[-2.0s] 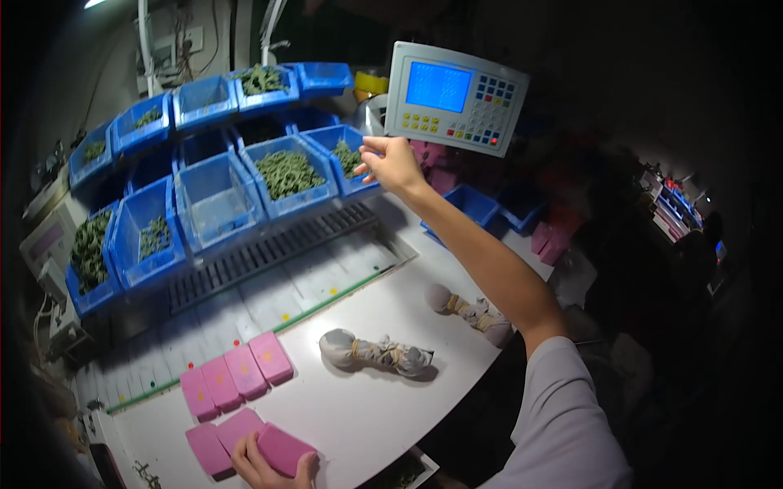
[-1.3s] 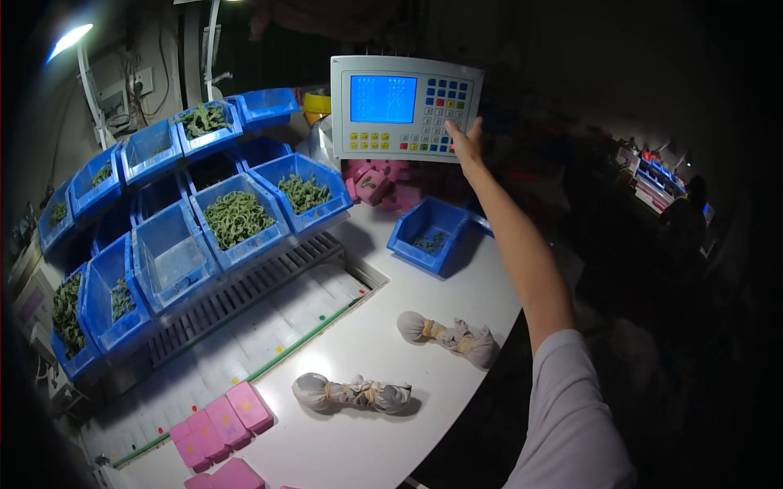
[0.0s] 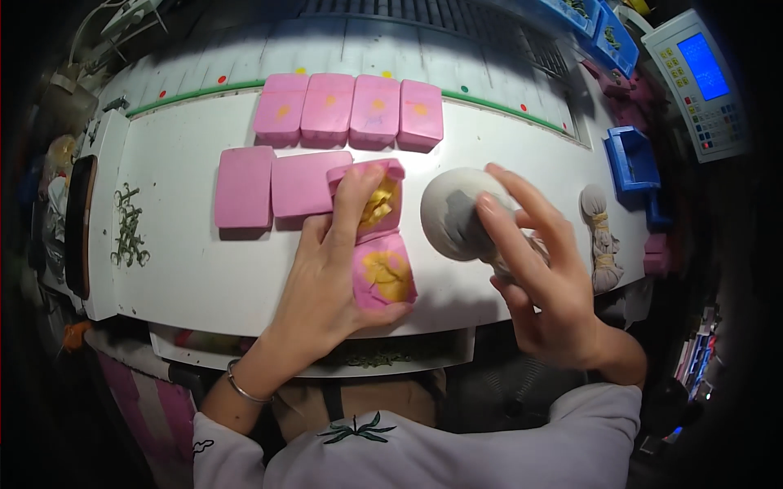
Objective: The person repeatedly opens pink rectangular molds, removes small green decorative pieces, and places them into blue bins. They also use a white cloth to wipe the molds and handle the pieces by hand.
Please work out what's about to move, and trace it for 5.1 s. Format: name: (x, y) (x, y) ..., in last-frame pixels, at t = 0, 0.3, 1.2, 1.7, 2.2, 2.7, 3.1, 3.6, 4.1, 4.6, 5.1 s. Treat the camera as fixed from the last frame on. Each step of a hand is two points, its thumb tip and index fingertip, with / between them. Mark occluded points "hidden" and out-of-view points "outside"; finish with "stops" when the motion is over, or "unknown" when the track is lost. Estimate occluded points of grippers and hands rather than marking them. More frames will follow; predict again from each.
pink rectangular mold: (380, 238) (368, 224) (394, 272) (426, 278) (419, 271) (418, 273) (431, 281) (456, 253) (442, 274) (376, 234) (147, 59)
large tied white cloth pouch: (487, 230) (414, 266) (422, 197) (447, 210) (449, 210) (462, 224) (489, 214) (506, 230) stops
left hand: (401, 300)/(362, 167) (402, 293)/(353, 156) (415, 334)/(384, 199) (432, 338)/(426, 220) (404, 337)/(410, 278) (399, 336)/(411, 278) (405, 343)/(419, 252) (443, 326)/(413, 218) (406, 309)/(400, 258) (376, 280)/(361, 224) (153, 70)/(150, 60)
right hand: (515, 269)/(481, 200) (437, 299)/(387, 260) (464, 253)/(422, 170) (488, 270)/(450, 190) (481, 262)/(447, 192) (492, 272)/(453, 218) (495, 277)/(484, 208) (436, 268)/(439, 201) (434, 302)/(439, 257) (399, 271)/(401, 210) (343, 260)/(336, 177)

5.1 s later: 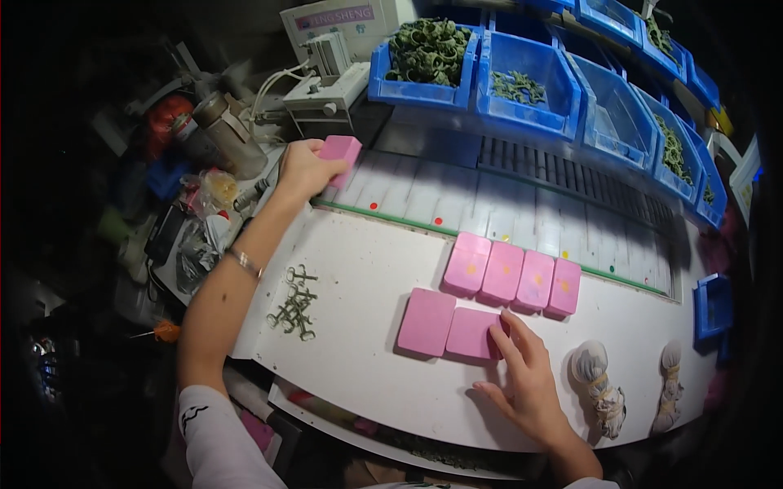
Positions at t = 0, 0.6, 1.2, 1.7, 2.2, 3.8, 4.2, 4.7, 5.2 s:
pink rectangular mold: (473, 334) (486, 345) (489, 394) (497, 390) (494, 388) (501, 395) (509, 389) (518, 395) (518, 400)
small green ring-shaped piece: hidden hidden hidden (490, 388) (497, 390) (528, 410) (537, 399) (548, 406) (549, 403)
left hand: (341, 167)/(336, 153) (449, 258)/(446, 228) (475, 423)/(503, 362) (474, 406)/(484, 358) (488, 381)/(487, 378) (491, 382)/(486, 375) (495, 381)/(516, 366) (517, 393)/(543, 376) (513, 393)/(540, 373)
right hand: (480, 388)/(497, 330) (498, 381)/(524, 314) (476, 414)/(495, 390) (507, 402)/(537, 359) (499, 396)/(507, 371) (508, 401)/(534, 382) (523, 390)/(538, 377) (529, 397)/(547, 385) (527, 398)/(546, 385)

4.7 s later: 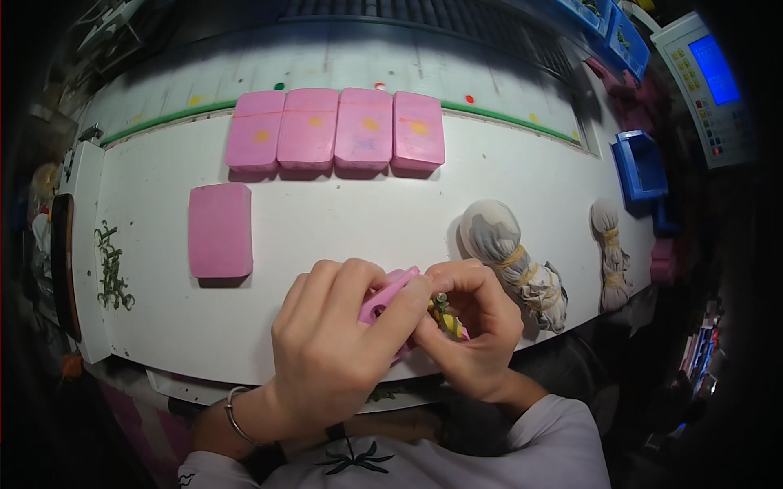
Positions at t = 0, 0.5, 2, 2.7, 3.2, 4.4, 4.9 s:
pink rectangular mold: (389, 308) (393, 316) (392, 320) (390, 324) (385, 308) (372, 266) (372, 266)
small green ring-shaped piece: (445, 314) (445, 309) (453, 312) (432, 313) (478, 296) (401, 344) (396, 356)
left hand: (388, 304)/(417, 274) (385, 303)/(413, 268) (394, 294)/(411, 268) (389, 277)/(400, 262) (357, 287)/(400, 238) (401, 361)/(381, 282) (392, 372)/(381, 287)
right hand: (412, 305)/(433, 284) (408, 308)/(431, 283) (419, 308)/(442, 290) (424, 308)/(453, 290) (512, 263)/(485, 217) (436, 339)/(406, 286) (443, 359)/(392, 277)

